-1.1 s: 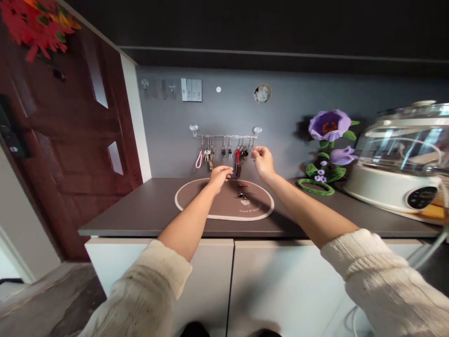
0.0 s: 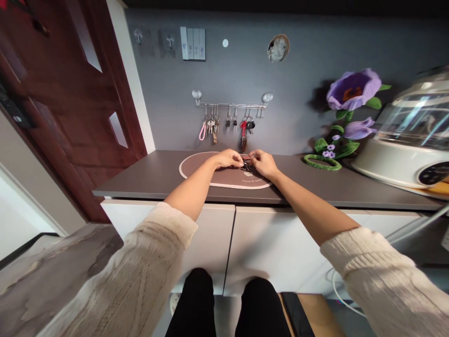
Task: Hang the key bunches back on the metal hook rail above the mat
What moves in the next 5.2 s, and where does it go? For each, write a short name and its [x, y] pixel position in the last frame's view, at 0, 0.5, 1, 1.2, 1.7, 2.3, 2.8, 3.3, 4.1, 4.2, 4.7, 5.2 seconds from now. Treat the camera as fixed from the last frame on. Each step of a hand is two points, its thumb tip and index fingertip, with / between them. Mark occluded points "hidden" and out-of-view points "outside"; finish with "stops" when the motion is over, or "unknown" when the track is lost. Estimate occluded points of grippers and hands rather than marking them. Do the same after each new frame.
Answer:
keys with pale tag: [248, 167] [244, 159] [244, 158] [245, 158] [250, 153] [260, 144] [263, 128] [259, 126] [259, 130] stops
left hand: [244, 166]/[242, 166] [244, 154]/[241, 155] [245, 153]/[242, 154] [246, 152]/[243, 153] [244, 146]/[241, 153] [245, 147]/[241, 154] [245, 147]/[241, 155] [246, 148]/[243, 155] [245, 147]/[242, 154] [245, 147]/[242, 154] [241, 149]/[238, 154] [239, 156]/[239, 159]
right hand: [252, 158]/[248, 156] [246, 158]/[245, 158] [246, 156]/[246, 158] [247, 155]/[247, 157] [254, 148]/[254, 150] [263, 135]/[263, 138] [264, 119]/[264, 122] [262, 119]/[262, 117] [261, 124]/[260, 124] [262, 126]/[261, 126] [254, 148]/[252, 148] [250, 160]/[244, 156]

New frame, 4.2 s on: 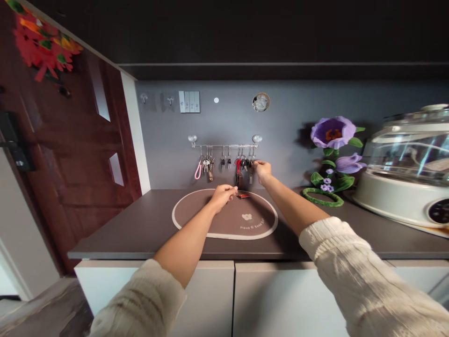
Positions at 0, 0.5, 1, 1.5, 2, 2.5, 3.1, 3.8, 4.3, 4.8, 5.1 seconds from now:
left hand: [239, 187]/[237, 193] [235, 188]/[233, 193] [234, 195]/[234, 198] [234, 196]/[235, 198] [236, 192]/[235, 194] [239, 192]/[237, 192] [235, 189]/[235, 190] [234, 187]/[235, 188] [235, 185]/[235, 186] [239, 187]/[238, 187] [240, 187]/[239, 187]
right hand: [254, 163]/[253, 163] [248, 186]/[247, 186] [246, 198]/[240, 193] [242, 197]/[239, 196] [241, 191]/[239, 191] [242, 186]/[239, 187] [243, 185]/[240, 187] [243, 187]/[242, 195] [240, 189]/[237, 189] [240, 188]/[240, 190] [242, 186]/[242, 190]

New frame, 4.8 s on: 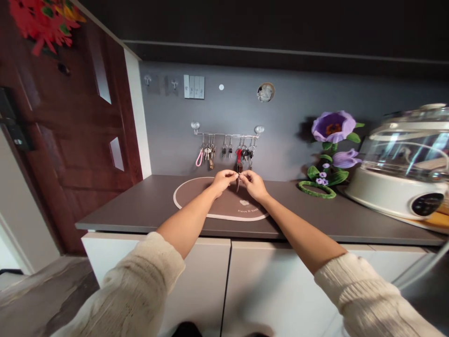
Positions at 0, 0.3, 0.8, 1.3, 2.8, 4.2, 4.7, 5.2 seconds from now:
keys with pink loop strap: [199, 157] [199, 157] [199, 157] [199, 157] [199, 157] [202, 153] [207, 150] [205, 141]
silver key bunch: [207, 153] [207, 153] [207, 153] [207, 153] [207, 153] [207, 151] [211, 149] [209, 141]
keys with tan fob: [211, 160] [211, 160] [211, 160] [211, 160] [211, 160] [212, 159] [221, 159] [214, 155]
black key bunch: [245, 153] [245, 153] [245, 153] [245, 153] [245, 153] [245, 153] [243, 152] [252, 144]
keys with pale tag: [250, 156] [250, 156] [250, 156] [250, 156] [250, 156] [251, 155] [248, 152] [257, 145]
keys with small red tag: [239, 180] [240, 179] [250, 168] [256, 153] [255, 153] [255, 154] [252, 150] [261, 144]
left hand: [239, 175]/[238, 175] [240, 175]/[239, 175] [237, 172]/[236, 179] [237, 174]/[236, 182] [223, 192]/[213, 163] [213, 157]/[199, 147] [221, 150]/[210, 147] [215, 147]/[206, 138]
right hand: [240, 175]/[240, 177] [242, 174]/[241, 178] [252, 162]/[252, 166] [260, 147]/[258, 150] unknown

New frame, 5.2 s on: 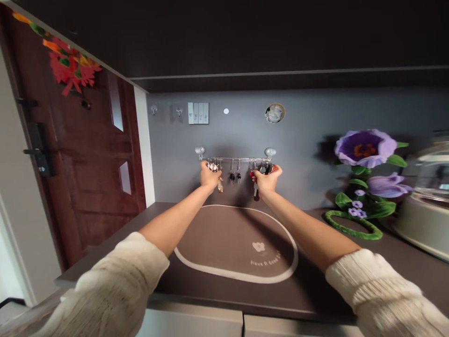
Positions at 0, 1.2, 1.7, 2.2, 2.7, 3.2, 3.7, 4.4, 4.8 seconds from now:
keys with pink loop strap: [210, 167] hidden hidden [200, 226] [200, 226] [200, 226] [200, 226] [200, 226] hidden
silver key bunch: [213, 168] [214, 231] stops
keys with tan fob: [220, 182] [206, 232] stops
keys with red and brown straps: [255, 180] [252, 226] [252, 226] [252, 226] [252, 226] [252, 226] [252, 226] hidden hidden
black key bunch: [262, 169] [236, 225] stops
keys with pale tag: [267, 169] [260, 234] [260, 234] [260, 234] [260, 234] hidden hidden hidden hidden
left hand: [220, 172]/[210, 163] [220, 219]/[219, 212] [220, 223]/[219, 220] [217, 208]/[214, 217] [216, 215]/[215, 204] [195, 193]/[191, 223] [194, 202]/[189, 231] [212, 196]/[207, 204] [215, 214]/[217, 217]
right hand: [256, 171]/[272, 166] [232, 190]/[242, 180] [232, 175]/[233, 177] [230, 184]/[234, 184] [244, 226]/[243, 218] [259, 199]/[267, 231] [267, 207]/[274, 240] [229, 191]/[227, 200] [228, 203]/[225, 205]

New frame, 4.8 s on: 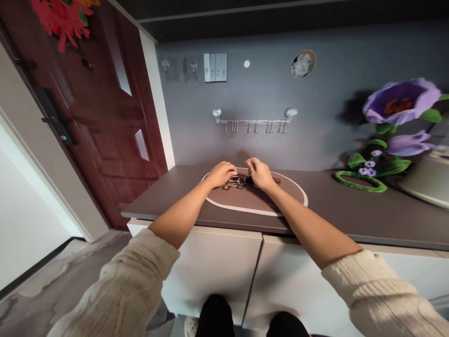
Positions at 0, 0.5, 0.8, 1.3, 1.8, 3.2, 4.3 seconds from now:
keys with tan fob: [228, 185] [228, 186] [228, 186] [235, 172] [238, 167] [238, 172] [235, 161]
left hand: [236, 173]/[237, 175] [237, 178]/[243, 178] [237, 174]/[242, 173] [233, 163]/[238, 161] [233, 161]/[238, 157] [236, 163]/[238, 163] [234, 157]/[230, 159]
right hand: [248, 163]/[245, 165] [247, 166]/[243, 167] [246, 166]/[242, 168] [241, 167]/[238, 169] [241, 163]/[242, 165] [240, 165]/[240, 165] [240, 154]/[239, 157]

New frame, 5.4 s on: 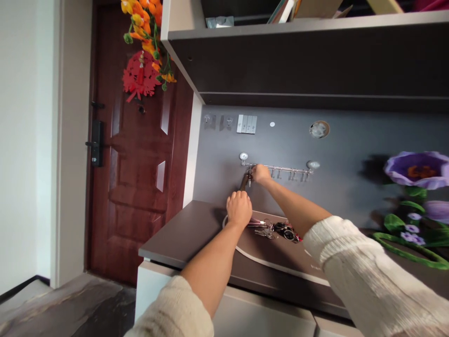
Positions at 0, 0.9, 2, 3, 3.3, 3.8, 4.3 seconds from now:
silver key bunch: [264, 232] [264, 232] [269, 233] [274, 229] stops
keys with tan fob: [247, 178] hidden [254, 190] stops
left hand: [247, 197]/[247, 199] [248, 203]/[249, 204] [264, 227]/[262, 228] [270, 226]/[269, 227] [270, 224]/[267, 225] [273, 221]/[267, 221] [271, 221]/[268, 221]

